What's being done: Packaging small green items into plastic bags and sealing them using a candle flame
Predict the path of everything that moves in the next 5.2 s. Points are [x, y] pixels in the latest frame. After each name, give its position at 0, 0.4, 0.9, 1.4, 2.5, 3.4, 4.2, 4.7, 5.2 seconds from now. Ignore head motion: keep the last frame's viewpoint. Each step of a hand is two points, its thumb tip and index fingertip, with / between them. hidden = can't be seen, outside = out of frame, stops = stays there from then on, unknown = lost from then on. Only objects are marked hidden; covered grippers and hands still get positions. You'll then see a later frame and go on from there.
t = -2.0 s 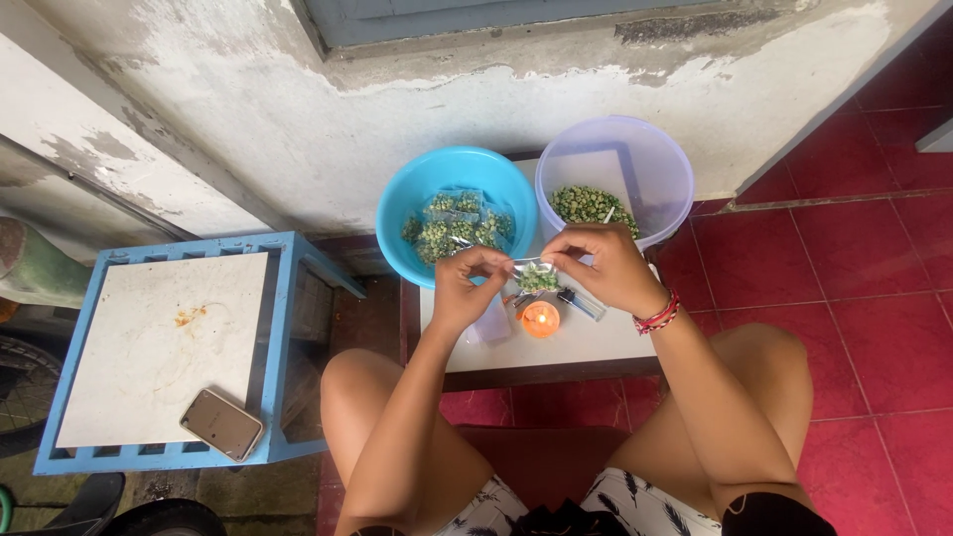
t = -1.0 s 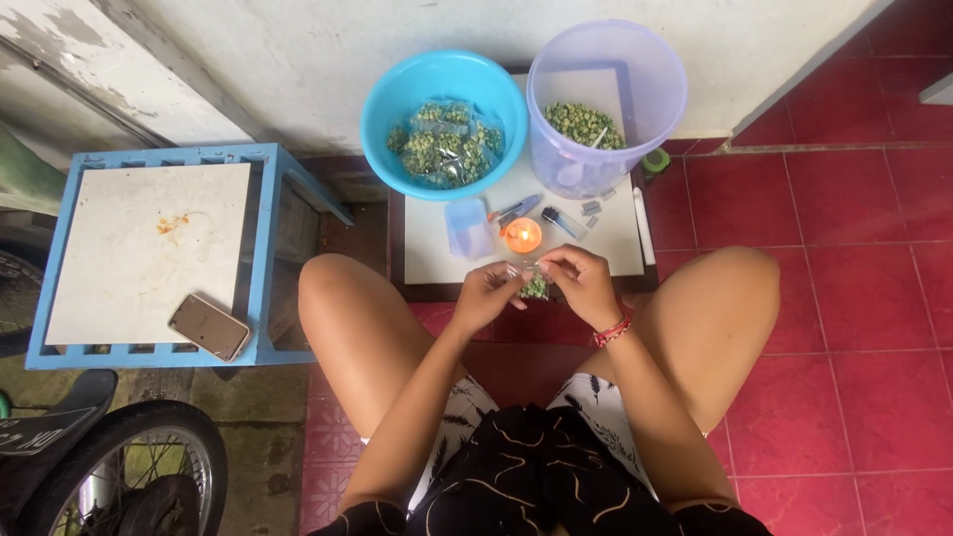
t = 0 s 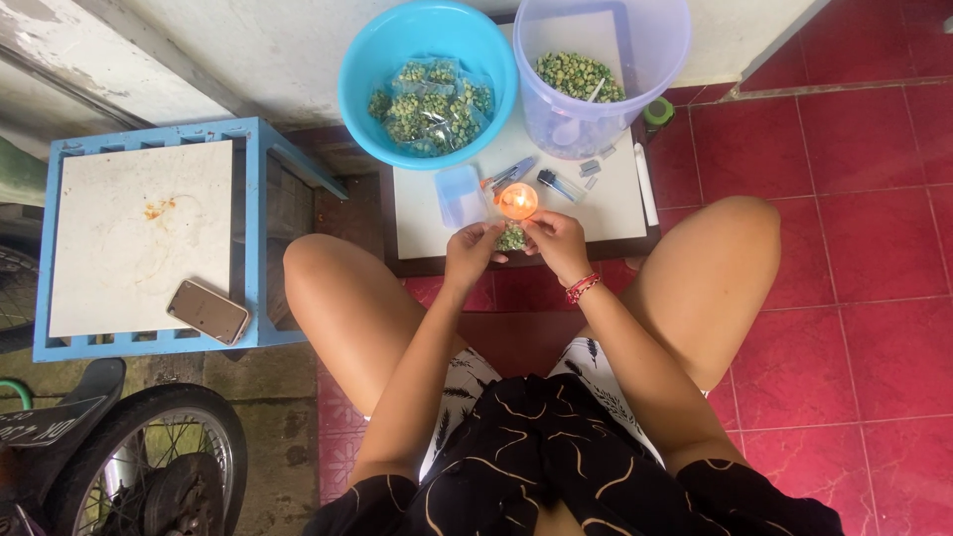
small clear plastic bag filled with green peas: [511, 235] [508, 235] [509, 234] [513, 234] [522, 232] [514, 231] [540, 240] [537, 247] [535, 247]
left hand: [500, 227]/[501, 239] [500, 223]/[498, 238] [500, 224]/[499, 237] [506, 223]/[505, 234] [513, 220]/[511, 233] [505, 221]/[505, 232] [535, 231]/[527, 238] [534, 240]/[523, 245] [530, 243]/[522, 247]
right hand: [523, 222]/[523, 224] [521, 222]/[520, 223] [522, 222]/[519, 223] [526, 220]/[523, 221] [534, 218]/[531, 220] [528, 218]/[525, 221] [548, 213]/[545, 216] [546, 225]/[545, 226] [546, 230]/[546, 231]

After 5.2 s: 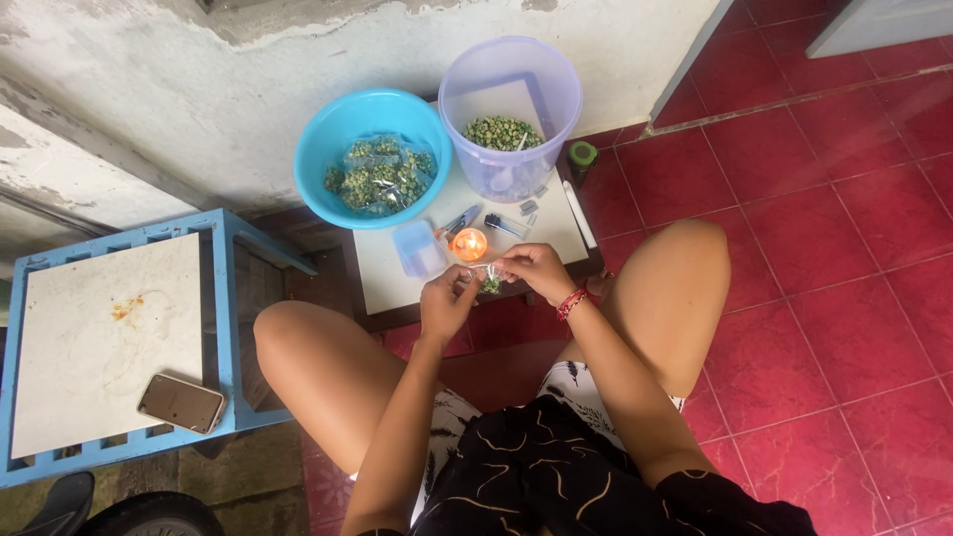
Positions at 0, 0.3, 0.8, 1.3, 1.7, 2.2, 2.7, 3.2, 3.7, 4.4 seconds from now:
small clear plastic bag filled with green peas: [488, 280] [486, 281] [475, 275] [472, 270] [469, 271] [469, 270] [474, 269] [478, 267] [484, 266] [490, 266]
left hand: [483, 277]/[476, 282] [479, 276]/[473, 281] [465, 266]/[462, 277] [459, 263]/[461, 270] [454, 261]/[457, 273] [454, 259]/[455, 271] [459, 259]/[459, 269] [465, 258]/[464, 267] [470, 258]/[470, 268] [479, 259]/[476, 270]
right hand: [496, 264]/[496, 264] [497, 263]/[495, 266] [486, 270]/[484, 272] [481, 261]/[480, 269] [479, 261]/[478, 271] [481, 260]/[479, 270] [485, 257]/[484, 266] [490, 256]/[487, 266] [496, 256]/[493, 267] [504, 258]/[502, 269]

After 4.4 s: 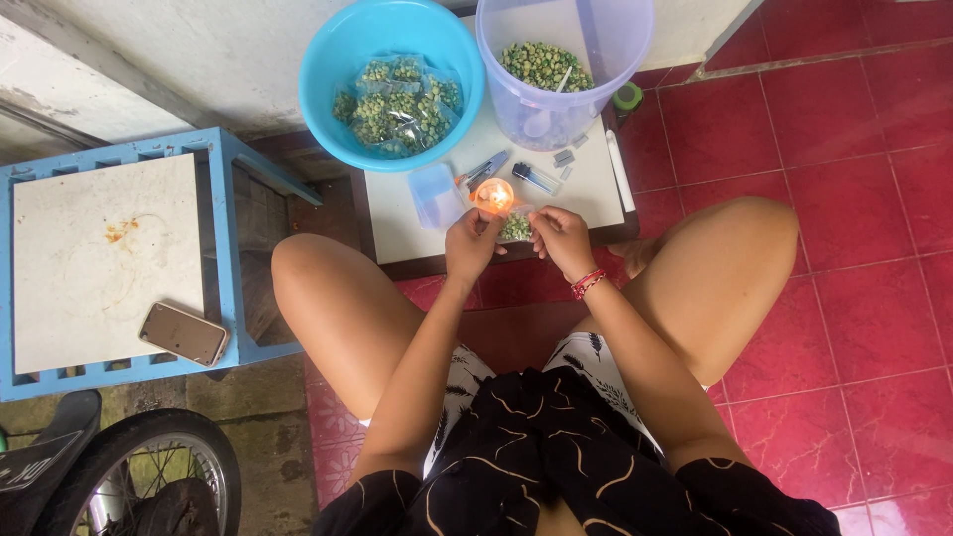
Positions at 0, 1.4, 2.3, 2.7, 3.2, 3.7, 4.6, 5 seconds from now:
small clear plastic bag filled with green peas: [515, 225] [514, 224] [497, 226] [502, 231] [506, 235] [503, 236] [509, 246] [506, 246]
left hand: [504, 217]/[500, 228] [501, 218]/[497, 229] [493, 226]/[485, 219] [502, 233]/[490, 223] [508, 241]/[501, 226] [508, 240]/[501, 228] [511, 252]/[505, 236] [512, 254]/[506, 239]
right hand: [531, 217]/[528, 229] [529, 215]/[527, 229] [512, 220]/[511, 212] [511, 225]/[509, 213] [509, 227]/[508, 220] [510, 227]/[508, 218] [503, 236]/[504, 230] [504, 237]/[507, 232]

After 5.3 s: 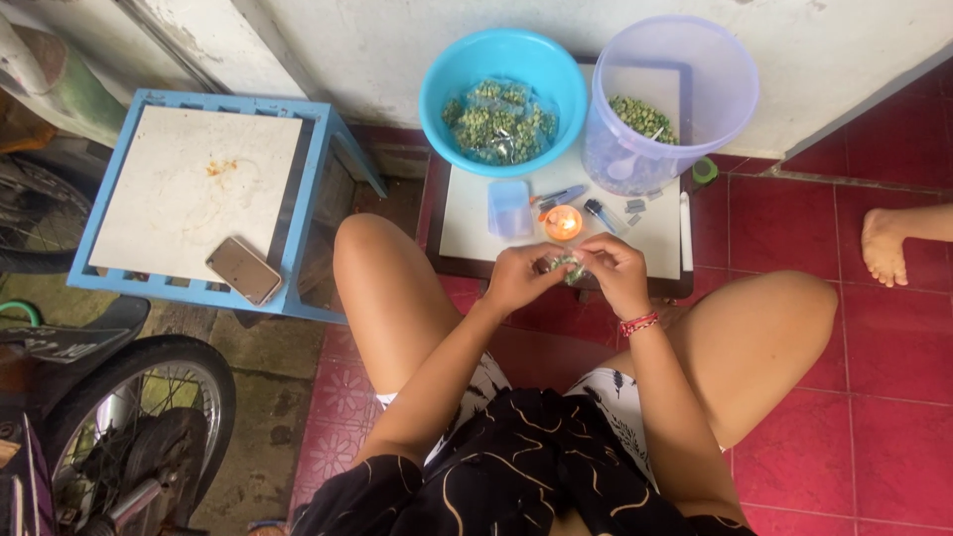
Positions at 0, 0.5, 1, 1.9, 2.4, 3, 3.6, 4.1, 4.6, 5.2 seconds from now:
small clear plastic bag filled with green peas: [567, 266] [559, 260] [558, 256] [562, 251] [567, 254] [569, 255] [562, 253] [581, 258] [583, 265] [578, 287]
left hand: [573, 270]/[568, 252] [556, 251]/[546, 241] [547, 243]/[544, 245] [551, 240]/[547, 242] [556, 241]/[551, 244] [556, 242]/[552, 244] [551, 239]/[547, 241] [566, 257]/[568, 250] [573, 264]/[573, 253] [579, 289]/[577, 277]
right hand: [574, 251]/[576, 249] [575, 249]/[573, 253] [574, 242]/[574, 250] [576, 240]/[577, 247] [584, 245]/[583, 251] [585, 244]/[586, 252] [579, 243]/[577, 247] [593, 244]/[591, 240] [581, 246]/[581, 242] [579, 273]/[579, 267]

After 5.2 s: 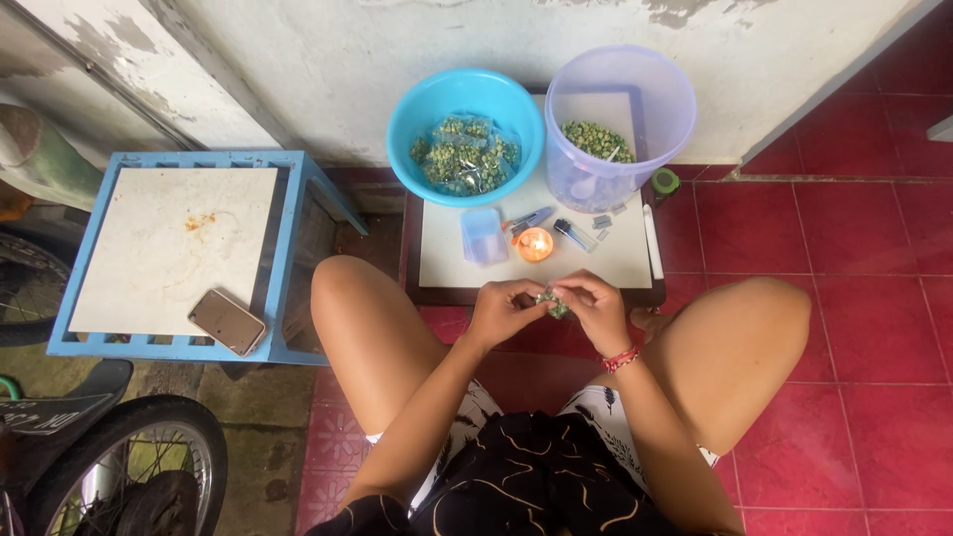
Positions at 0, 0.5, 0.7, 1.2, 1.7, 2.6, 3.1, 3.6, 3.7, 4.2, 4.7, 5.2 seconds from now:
small clear plastic bag filled with green peas: [552, 302] [545, 331] [534, 333] [450, 158] hidden hidden hidden hidden hidden hidden hidden hidden
small empty clear plastic bag: hidden hidden hidden hidden hidden hidden hidden [485, 277] [509, 307] [535, 323] [530, 312] [529, 312]
left hand: [554, 304]/[550, 293] [543, 332]/[538, 320] [527, 335]/[524, 325] [440, 163]/[439, 162] [480, 128]/[469, 120] [491, 265]/[493, 255] [496, 264]/[496, 266] [484, 281]/[473, 294] [513, 316]/[507, 320] [535, 325]/[533, 307] [516, 314]/[519, 314] [519, 318]/[522, 318]
right hand: [551, 289]/[551, 283] [550, 314]/[550, 315] [553, 320]/[553, 324] [590, 450]/[609, 460] [592, 439]/[597, 442] [518, 385]/[544, 384] [525, 367]/[532, 373] [518, 358]/[534, 363] [523, 347]/[528, 310] [537, 329]/[533, 334] [543, 320]/[548, 293] [536, 326]/[537, 306]

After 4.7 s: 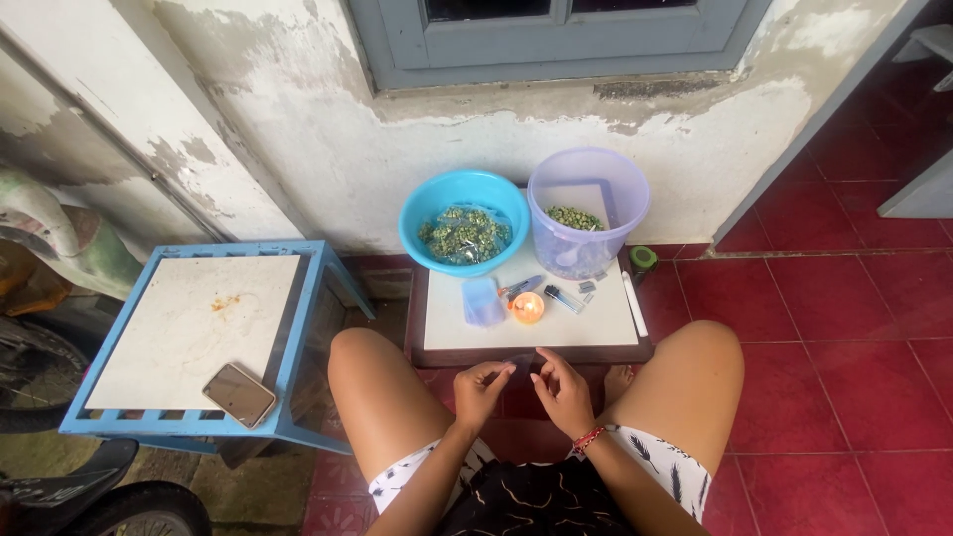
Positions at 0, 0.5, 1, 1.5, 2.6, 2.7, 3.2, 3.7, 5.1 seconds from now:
small empty clear plastic bag: [524, 366] [523, 366] [528, 370] [530, 372] [543, 403] [541, 404] [533, 386] [535, 399] [537, 399]
left hand: [511, 368]/[513, 368] [514, 371]/[516, 371] [520, 374]/[520, 377] [520, 377]/[521, 381] [543, 403]/[547, 375] [539, 400]/[539, 383] [522, 386]/[524, 369] [527, 394]/[528, 381] [524, 400]/[525, 385]
right hand: [537, 375]/[539, 348] [531, 379]/[530, 360] [536, 381]/[537, 367] [537, 381]/[544, 372] [527, 405]/[527, 395] [525, 408]/[523, 399] [535, 398]/[535, 379] stops

